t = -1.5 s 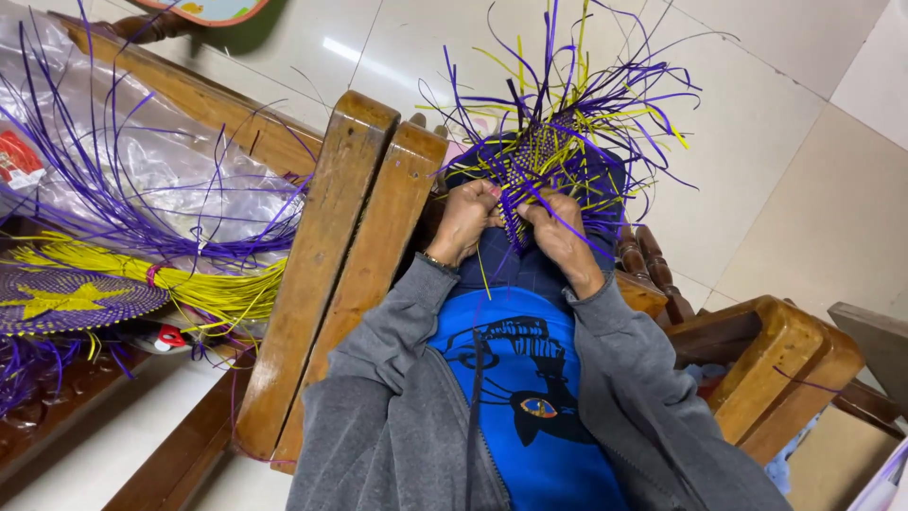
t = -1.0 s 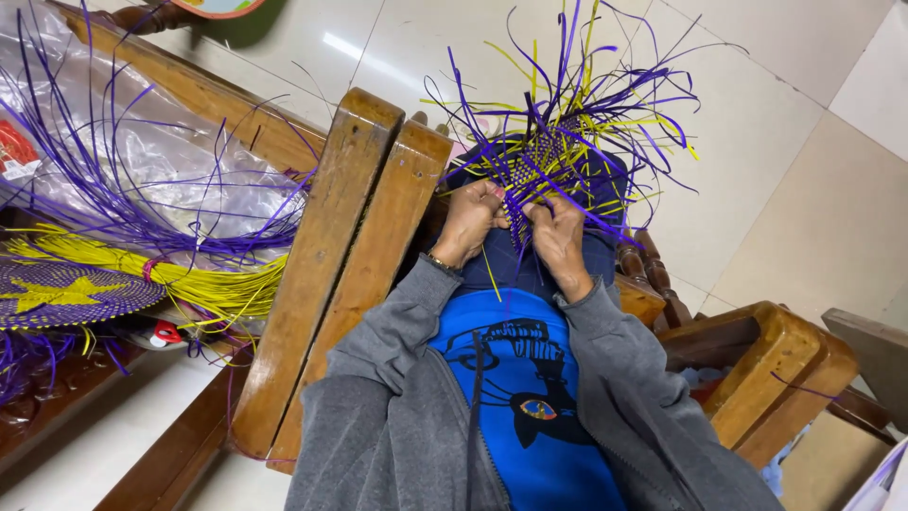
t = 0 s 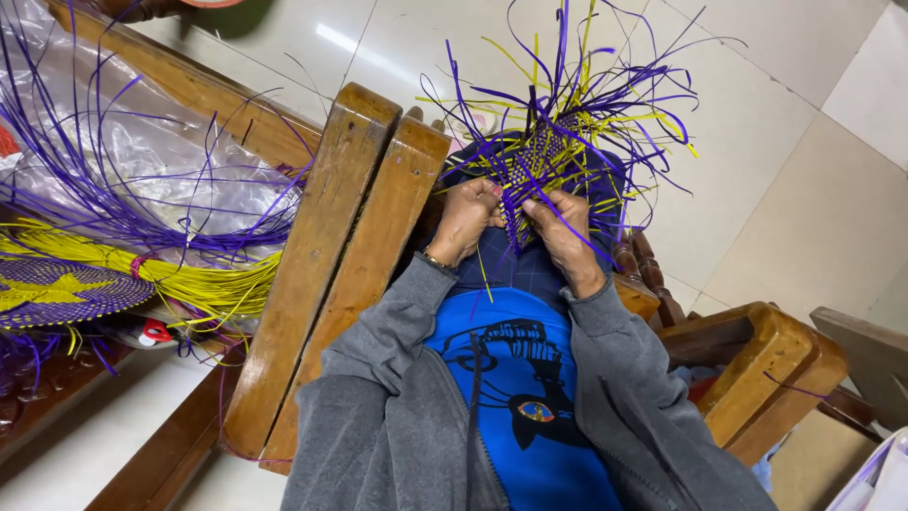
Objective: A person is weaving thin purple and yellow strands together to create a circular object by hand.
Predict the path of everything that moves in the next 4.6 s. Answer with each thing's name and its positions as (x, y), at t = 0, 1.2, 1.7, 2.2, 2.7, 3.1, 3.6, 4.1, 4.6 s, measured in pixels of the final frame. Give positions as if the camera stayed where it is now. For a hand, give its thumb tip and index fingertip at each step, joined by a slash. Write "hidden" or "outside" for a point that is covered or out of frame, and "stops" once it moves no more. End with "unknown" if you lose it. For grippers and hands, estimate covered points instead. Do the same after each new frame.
unfinished purple and yellow weaving: (533, 168) (541, 176) (543, 173) (549, 170) (555, 165) (545, 169) (543, 164) (557, 154) (545, 170)
left hand: (497, 188)/(502, 194) (504, 198)/(511, 204) (504, 203)/(511, 196) (505, 189)/(506, 205) (501, 195)/(498, 207) (492, 198)/(496, 208) (505, 186)/(509, 198) (522, 191)/(525, 201) (513, 196)/(520, 204)
right hand: (522, 202)/(532, 213) (547, 241)/(552, 223) (520, 192)/(520, 186) (548, 186)/(541, 184) (554, 199)/(533, 206) (524, 202)/(532, 192) (551, 172)/(551, 178) (530, 183)/(536, 177) (566, 175)/(558, 167)

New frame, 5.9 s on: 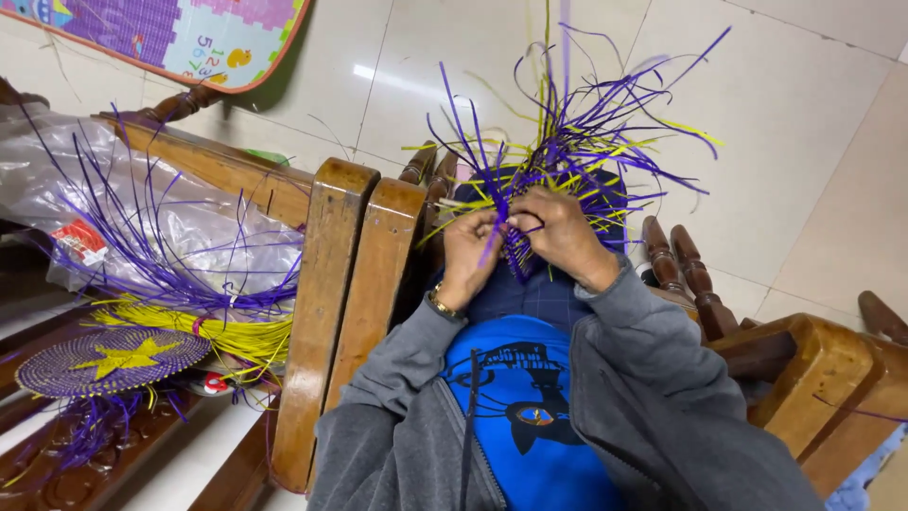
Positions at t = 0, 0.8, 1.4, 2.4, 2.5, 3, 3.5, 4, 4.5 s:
right hand: (513, 214)/(508, 212) (507, 269)/(507, 275) (535, 235)/(537, 232) (525, 238)/(512, 244) (521, 245)/(510, 250) (519, 231)/(510, 216) (502, 245)/(500, 241) (511, 217)/(510, 219) (502, 225)/(509, 226)

